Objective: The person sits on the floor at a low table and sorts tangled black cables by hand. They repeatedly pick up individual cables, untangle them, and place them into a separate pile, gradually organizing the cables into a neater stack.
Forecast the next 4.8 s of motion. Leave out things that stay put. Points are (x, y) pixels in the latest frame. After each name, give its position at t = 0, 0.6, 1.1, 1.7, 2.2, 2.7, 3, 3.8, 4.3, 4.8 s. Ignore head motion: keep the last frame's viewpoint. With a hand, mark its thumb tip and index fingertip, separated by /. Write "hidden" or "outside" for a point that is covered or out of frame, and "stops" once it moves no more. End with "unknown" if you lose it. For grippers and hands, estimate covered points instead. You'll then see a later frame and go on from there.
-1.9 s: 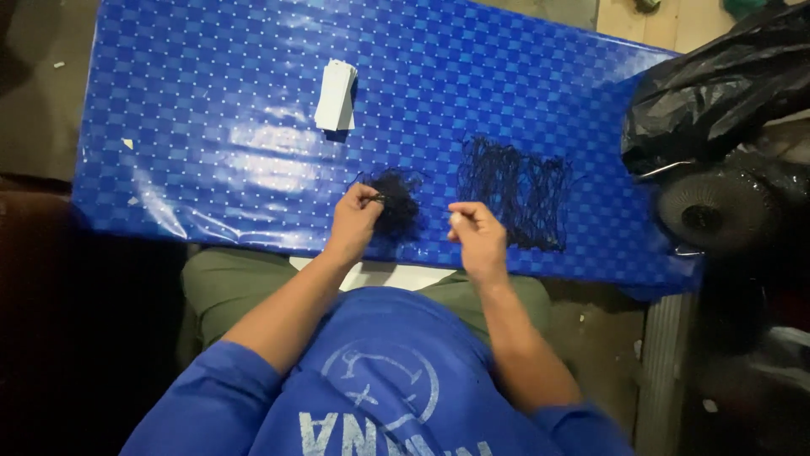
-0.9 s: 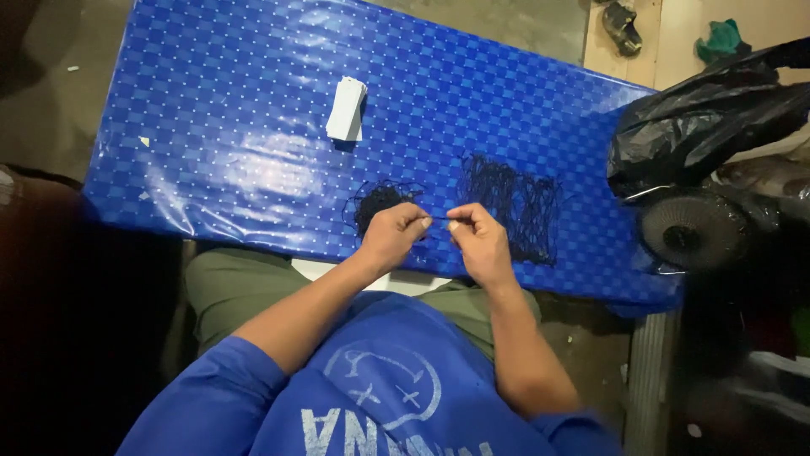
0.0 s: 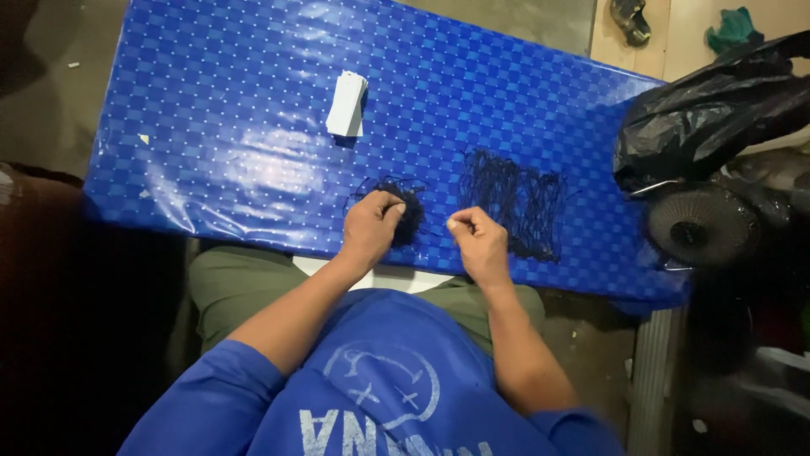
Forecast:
tangled clump of black cables: (400, 212) (400, 212) (400, 212) (400, 212) (400, 212) (395, 205) (393, 209) (388, 211) (387, 214) (381, 213)
single thin black cable: (433, 220) (487, 222) (482, 209) hidden hidden hidden hidden hidden hidden hidden
single thin black cable: hidden hidden hidden (432, 235) (423, 212) (427, 218) (431, 217) (425, 217) (430, 215) (431, 220)
left hand: (400, 208)/(402, 205) (384, 248)/(393, 221) (381, 256)/(390, 227) (379, 242)/(385, 224) (382, 232)/(385, 206) (386, 220)/(385, 211) (388, 214)/(387, 202) (400, 234)/(402, 205) (391, 211)/(389, 206) (427, 235)/(430, 207)
right hand: (452, 223)/(451, 222) (498, 210)/(496, 211) (487, 192)/(490, 189) (444, 234)/(449, 233) (426, 218)/(425, 202) (433, 222)/(433, 222) (450, 214)/(447, 216) (438, 220)/(434, 215) (455, 221)/(453, 213) (442, 226)/(442, 215)

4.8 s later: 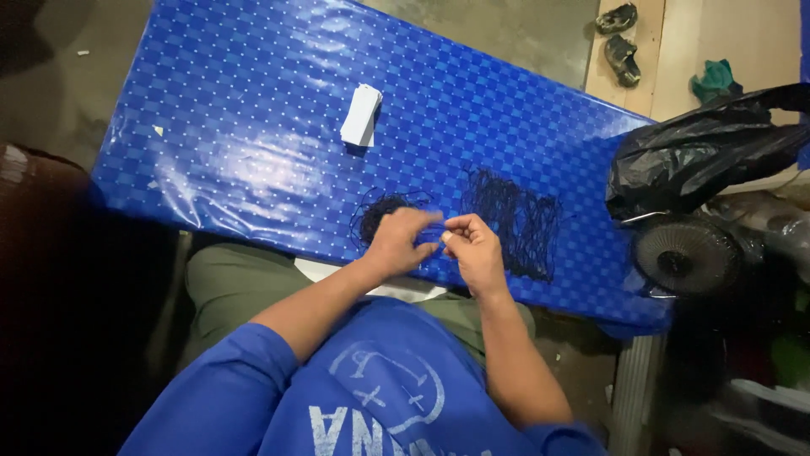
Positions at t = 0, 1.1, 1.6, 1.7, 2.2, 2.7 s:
single thin black cable: (437, 229) (433, 230) (437, 234) (431, 238) (427, 229) (451, 247)
left hand: (430, 244)/(435, 217) (405, 216)/(411, 215) (410, 232)/(415, 231) (418, 235)/(419, 234) (398, 198)/(402, 203) (398, 231)/(398, 236)
right hand: (447, 236)/(447, 225) (454, 232)/(454, 225) (460, 235)/(459, 221) (440, 243)/(446, 213) (451, 234)/(444, 229) (502, 246)/(495, 241)

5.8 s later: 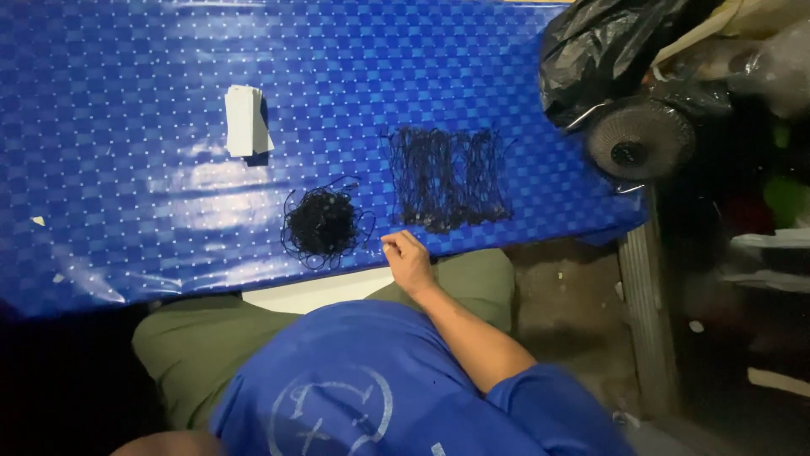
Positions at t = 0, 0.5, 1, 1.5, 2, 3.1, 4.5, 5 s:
left hand: outside (357, 210)/(346, 194) (344, 236)/(339, 218) (385, 191)/(370, 172) (432, 182)/(430, 167) (409, 218)/(409, 212) (433, 161)/(436, 150) (422, 228)/(420, 222)
right hand: (387, 246)/(384, 241) (470, 211)/(475, 197) (404, 241)/(400, 232) (520, 180)/(526, 175) (469, 185)/(470, 170) (483, 225)/(482, 218) (449, 167)/(447, 153) (481, 219)/(478, 212)

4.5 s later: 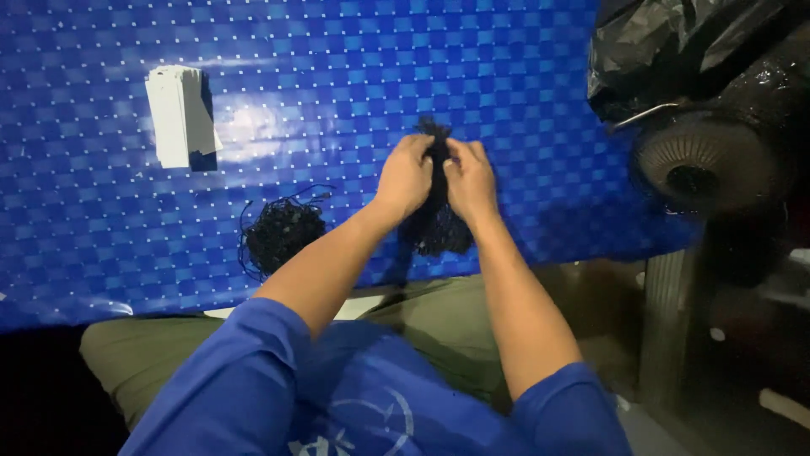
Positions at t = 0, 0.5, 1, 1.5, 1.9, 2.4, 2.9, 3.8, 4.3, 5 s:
bundle of straightened black cables: (438, 187) (438, 188) (437, 191) (427, 209) stops
single thin black cable: hidden hidden hidden hidden hidden (347, 257) (366, 257) (459, 190) (456, 202) hidden
left hand: (426, 157)/(432, 140) (410, 233)/(410, 221) (417, 246)/(411, 220) (286, 251)/(278, 233) (282, 279)/(270, 254) (293, 291)/(282, 269) (331, 260)/(331, 254) (303, 302)/(293, 259) (300, 303)/(293, 257) (302, 291)/(294, 248)
right hand: (447, 162)/(447, 143) (482, 225)/(480, 216) (473, 232)/(474, 225) (407, 259)/(402, 248) (339, 267)/(343, 263) (363, 268)/(358, 259) (395, 259)/(396, 247) (466, 161)/(470, 157) (459, 228)/(462, 225) (338, 272)/(337, 250)

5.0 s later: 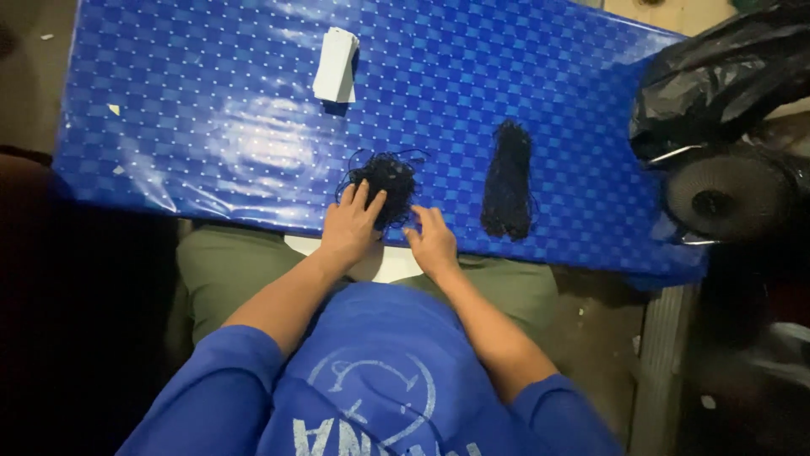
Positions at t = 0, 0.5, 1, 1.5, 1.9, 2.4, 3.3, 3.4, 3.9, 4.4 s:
single thin black cable: hidden (408, 212) (420, 212) (427, 210) (430, 201) (461, 200) (552, 167) (535, 187) (518, 203) hidden
left hand: (375, 235)/(382, 193) (379, 218)/(380, 192) (392, 191)/(390, 179) (395, 215)/(386, 178) (388, 237)/(388, 206) (395, 233)/(402, 205) (396, 261)/(403, 210) (397, 263)/(403, 210) (391, 258)/(402, 210) (401, 246)/(399, 209)
right hand: (406, 231)/(412, 209) (408, 219)/(415, 217) (428, 216)/(425, 211) (442, 213)/(436, 205) (447, 208)/(446, 200) (493, 206)/(495, 196) (567, 147)/(572, 142) (546, 176)/(551, 171) (513, 229)/(516, 227) (482, 227)/(482, 221)

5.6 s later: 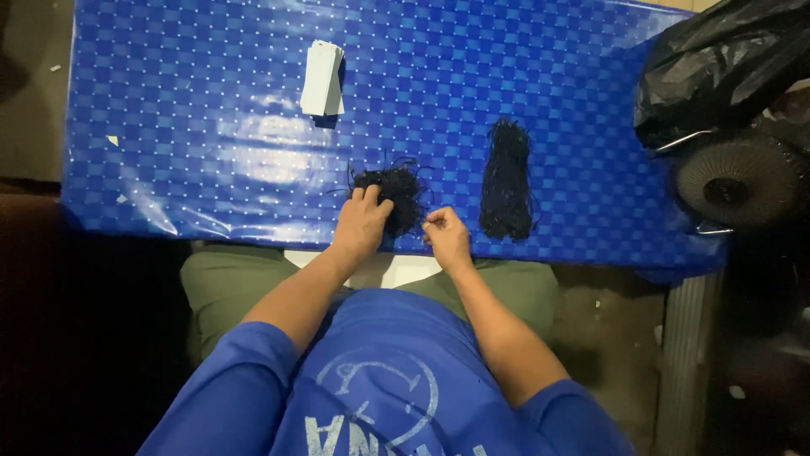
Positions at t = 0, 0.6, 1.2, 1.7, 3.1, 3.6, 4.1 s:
single thin black cable: (423, 225) (431, 223) (431, 218) (447, 208) (432, 224) (483, 202) (554, 178)
left hand: (382, 216)/(384, 211) (377, 208)/(371, 185) (377, 222)/(370, 221) (376, 208)/(369, 192) (434, 232)/(434, 194) (418, 219)/(417, 212) (388, 245)/(392, 203)
right hand: (427, 225)/(430, 220) (442, 221)/(441, 218) (441, 222)/(441, 216) (473, 204)/(475, 196) (445, 221)/(449, 210) (532, 193)/(536, 181) (563, 158)/(569, 153)

